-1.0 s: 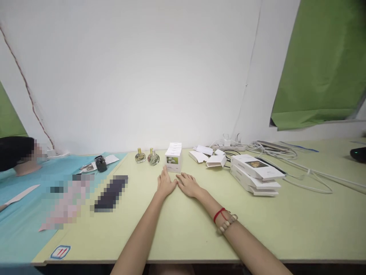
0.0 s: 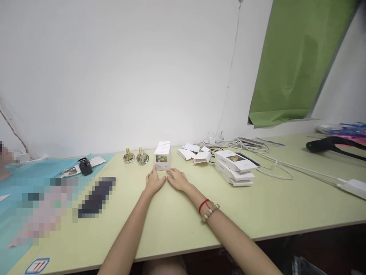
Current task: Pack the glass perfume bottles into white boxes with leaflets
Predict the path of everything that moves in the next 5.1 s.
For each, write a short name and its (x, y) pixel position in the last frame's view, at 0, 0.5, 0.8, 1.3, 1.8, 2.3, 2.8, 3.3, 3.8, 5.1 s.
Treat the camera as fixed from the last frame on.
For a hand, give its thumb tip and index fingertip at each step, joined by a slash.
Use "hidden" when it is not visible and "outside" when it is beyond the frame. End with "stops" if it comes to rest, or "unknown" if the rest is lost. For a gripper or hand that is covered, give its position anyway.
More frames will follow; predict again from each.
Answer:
white perfume box with printed picture: (236, 160) (236, 160) (236, 160) (236, 160) (215, 157) (175, 164) (171, 174) (173, 175) (166, 175) (150, 174)
white folded cardboard insert: (202, 157) (202, 157) (202, 157) (202, 157) (202, 157) (202, 157) (202, 157) (201, 157) (203, 157) (166, 169)
left hand: (165, 177)/(155, 166) (163, 178)/(158, 170) (164, 178)/(159, 171) (164, 177)/(159, 170) (164, 178)/(158, 168) (170, 174)/(161, 162) (175, 179)/(172, 170) (169, 171)/(168, 176) (164, 171)/(166, 177) (171, 172)/(158, 156)
right hand: (169, 176)/(167, 173) (214, 154)/(215, 146) (236, 153)/(234, 145) (235, 159)/(244, 150) (226, 154)/(250, 154) (189, 158)/(191, 148) (178, 167)/(175, 164) (200, 163)/(203, 161) (201, 160)/(204, 158) (176, 158)/(170, 158)

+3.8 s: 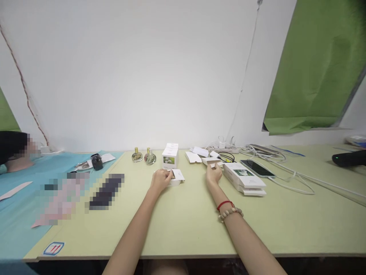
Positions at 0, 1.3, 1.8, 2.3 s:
white perfume box with printed picture: (174, 176) (157, 175) stops
white folded cardboard insert: (212, 162) (174, 171) (177, 173) (182, 169)
left hand: (172, 172)/(173, 179) (178, 174)/(166, 157) (171, 167)/(175, 162) (187, 183)/(176, 161)
right hand: (210, 165)/(212, 163) (185, 161)/(178, 160) (179, 163)/(177, 161) (189, 159)/(179, 158)

